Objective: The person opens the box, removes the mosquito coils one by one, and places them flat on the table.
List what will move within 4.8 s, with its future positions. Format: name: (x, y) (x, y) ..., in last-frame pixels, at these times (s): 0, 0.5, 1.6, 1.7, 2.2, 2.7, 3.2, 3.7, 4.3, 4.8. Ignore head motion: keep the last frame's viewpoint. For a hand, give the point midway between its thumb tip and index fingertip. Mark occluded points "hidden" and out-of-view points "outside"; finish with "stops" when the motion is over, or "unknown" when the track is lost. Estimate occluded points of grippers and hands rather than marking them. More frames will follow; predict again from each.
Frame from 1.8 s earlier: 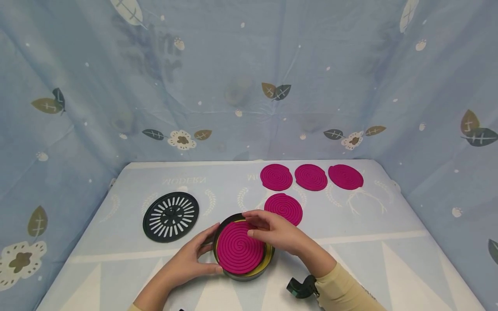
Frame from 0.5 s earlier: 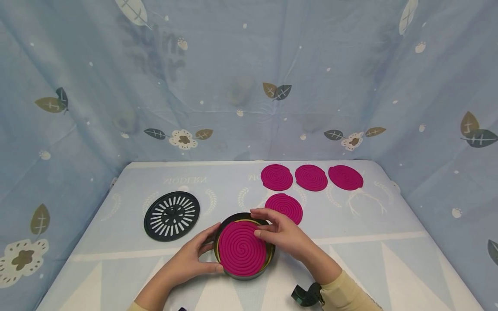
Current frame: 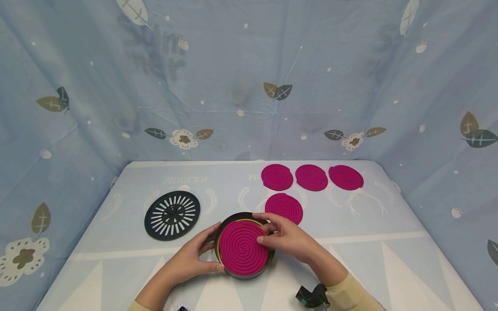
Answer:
magenta spiral mosquito coil: (244, 248) (243, 248) (260, 235) (264, 234) (280, 227) (295, 223) (304, 220) (312, 214) (326, 208) (331, 208)
right hand: (253, 229) (252, 235) (272, 222) (276, 221) (293, 217) (308, 216) (319, 215) (329, 212) (343, 208) (347, 208)

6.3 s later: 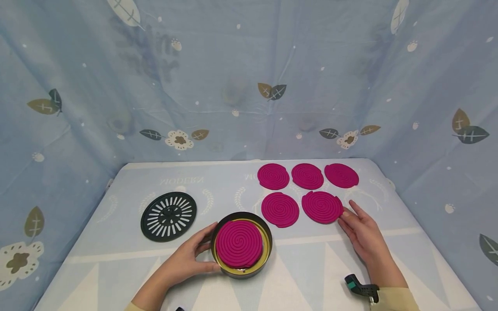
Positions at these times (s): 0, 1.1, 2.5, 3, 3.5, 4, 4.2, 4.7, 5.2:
right hand: (345, 207) (349, 206) (333, 201) (315, 200) (295, 202) (274, 205) (269, 207) (253, 215) (240, 223)

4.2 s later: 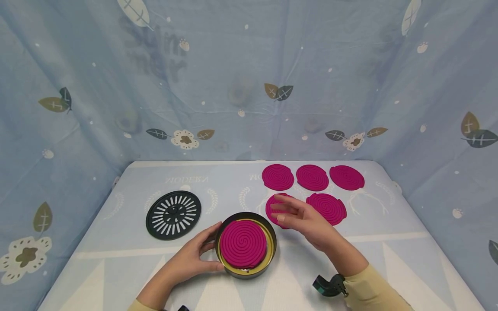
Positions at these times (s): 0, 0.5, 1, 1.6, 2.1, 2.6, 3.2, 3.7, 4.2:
right hand: (274, 208) (257, 216) (244, 223) (242, 227) (246, 227) (249, 223) (250, 227) (250, 235) (252, 234)

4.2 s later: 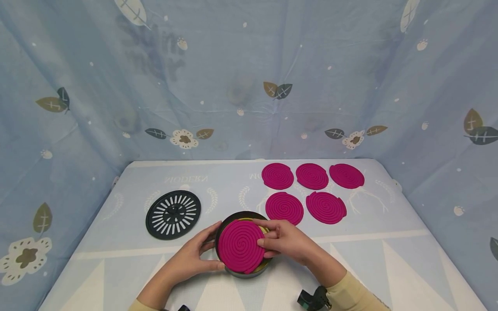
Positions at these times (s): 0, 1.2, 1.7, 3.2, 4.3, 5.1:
magenta spiral mosquito coil: (242, 246) (261, 230) (278, 223) (329, 204) (351, 203) (364, 202)
right hand: (252, 232) (275, 221) (292, 216) (348, 203) (369, 206) (381, 207)

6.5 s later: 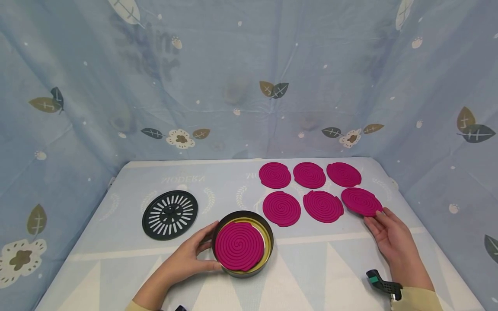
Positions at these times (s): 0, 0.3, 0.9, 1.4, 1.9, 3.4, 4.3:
right hand: (382, 208) (383, 209) (388, 214) (392, 214) (395, 216) (350, 201) (297, 201)

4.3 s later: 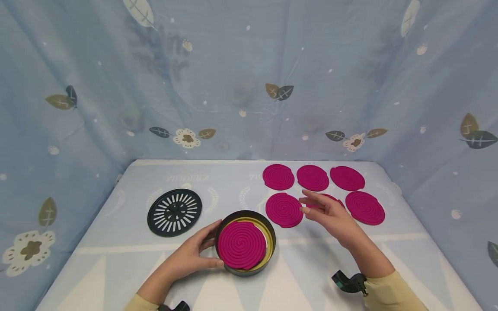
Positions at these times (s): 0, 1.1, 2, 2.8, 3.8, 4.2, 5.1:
right hand: (300, 202) (245, 221) (238, 226) (240, 222) (246, 220) (249, 227) (250, 230)

